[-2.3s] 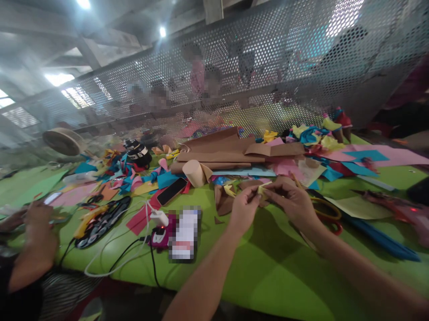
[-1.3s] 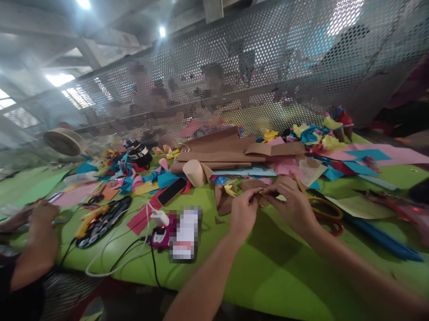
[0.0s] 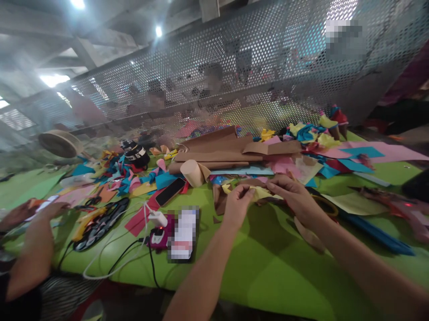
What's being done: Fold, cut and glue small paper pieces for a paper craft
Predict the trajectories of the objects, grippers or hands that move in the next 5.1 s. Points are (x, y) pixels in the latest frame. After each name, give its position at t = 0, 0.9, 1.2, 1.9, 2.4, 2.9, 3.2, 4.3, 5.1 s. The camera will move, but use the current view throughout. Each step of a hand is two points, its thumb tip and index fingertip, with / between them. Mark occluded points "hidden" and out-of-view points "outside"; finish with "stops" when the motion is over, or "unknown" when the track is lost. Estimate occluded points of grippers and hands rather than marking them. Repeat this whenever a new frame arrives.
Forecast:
left hand: (256, 189)/(256, 190) (257, 188)/(257, 184) (258, 189)/(256, 189) (260, 191)/(256, 194) (263, 191)/(258, 195) (259, 193)/(259, 194) (259, 195)/(258, 192) (261, 195)/(259, 198) (258, 197)/(258, 196)
right hand: (266, 183)/(266, 190) (265, 187)/(271, 190) (265, 186)/(270, 188) (271, 191)/(273, 189) (269, 184)/(268, 187) (264, 191)/(265, 196) (263, 191)/(268, 196) (262, 188)/(268, 193) (259, 191)/(263, 194)

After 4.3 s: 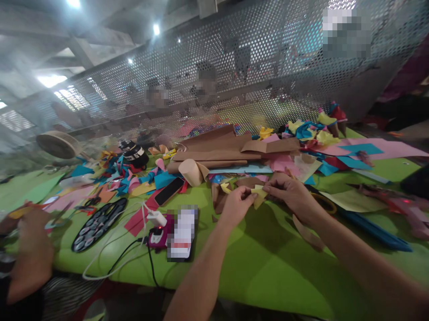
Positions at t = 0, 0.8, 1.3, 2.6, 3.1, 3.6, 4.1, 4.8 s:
right hand: (260, 187)/(267, 191) (257, 190)/(262, 192) (258, 193)/(260, 193) (261, 186)/(265, 189) (259, 191)/(260, 193) (258, 192)/(261, 192) (257, 194)/(258, 195) (255, 195)/(261, 199)

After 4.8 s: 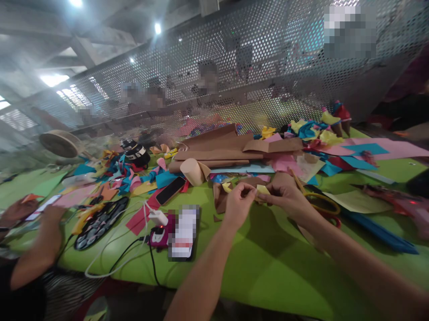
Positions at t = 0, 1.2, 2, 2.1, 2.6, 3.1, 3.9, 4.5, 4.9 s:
right hand: (257, 195)/(263, 199) (258, 192)/(264, 196) (264, 185)/(267, 190) (264, 186)/(266, 190) (261, 187)/(265, 192) (260, 190)/(262, 191) (263, 188)/(265, 186) (265, 192)/(266, 188) (267, 191)/(269, 190)

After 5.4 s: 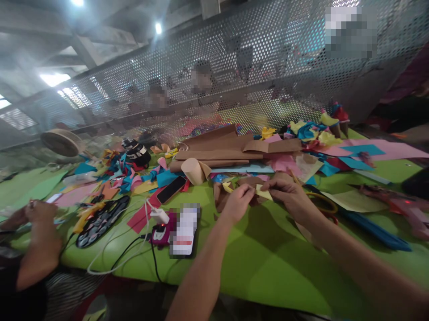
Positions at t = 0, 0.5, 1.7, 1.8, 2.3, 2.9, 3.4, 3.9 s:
folded yellow paper piece: (263, 192) (257, 186) (259, 188) (259, 189) (264, 186) (258, 187) (260, 188) (260, 191)
small folded yellow paper piece: (227, 186) (227, 186) (227, 186) (227, 186) (229, 187) (250, 184) (252, 185) hidden
left hand: (255, 189)/(254, 198) (249, 185)/(249, 193) (258, 192)/(256, 200) (259, 192)/(257, 200) (226, 191)/(226, 183) (249, 190)/(247, 186) (254, 193)/(252, 185) (259, 197)/(255, 182)
right hand: (265, 191)/(264, 190) (259, 189)/(261, 195) (259, 191)/(261, 198) (260, 192)/(263, 198) (267, 181)/(275, 192) (259, 189)/(258, 193) (262, 190)/(264, 190) (269, 192)/(263, 194)

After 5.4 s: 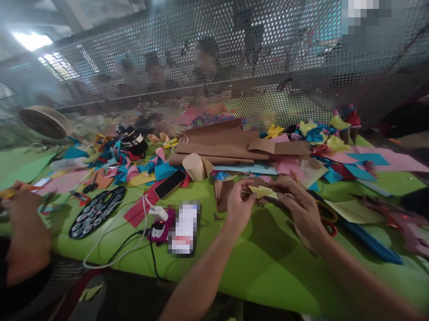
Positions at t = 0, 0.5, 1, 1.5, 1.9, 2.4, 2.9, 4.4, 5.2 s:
left hand: (256, 195)/(253, 184) (258, 196)/(258, 184) (261, 197)/(262, 193) (259, 197)/(261, 199) (261, 199)/(263, 198) (262, 197)/(264, 196) (259, 195)/(262, 197) (259, 198)/(260, 205) (258, 195)/(256, 204)
right hand: (275, 193)/(269, 186) (266, 194)/(266, 195) (267, 194)/(267, 197) (264, 198)/(264, 194) (269, 193)/(271, 195) (270, 192)/(271, 194) (268, 194)/(269, 196) (266, 195)/(265, 193) (266, 193)/(265, 194)

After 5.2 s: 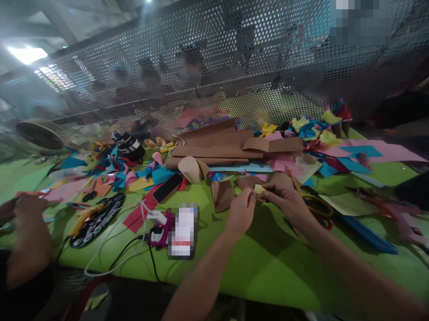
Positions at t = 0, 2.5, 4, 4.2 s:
folded yellow paper piece: (259, 189) hidden (256, 215) (256, 215)
left hand: (254, 194)/(253, 204) (233, 176)/(234, 189) (246, 182)/(244, 183) (244, 181)/(243, 181)
right hand: (261, 192)/(261, 193) (258, 200)/(255, 201) (268, 210)/(269, 212) (299, 208)/(290, 200)

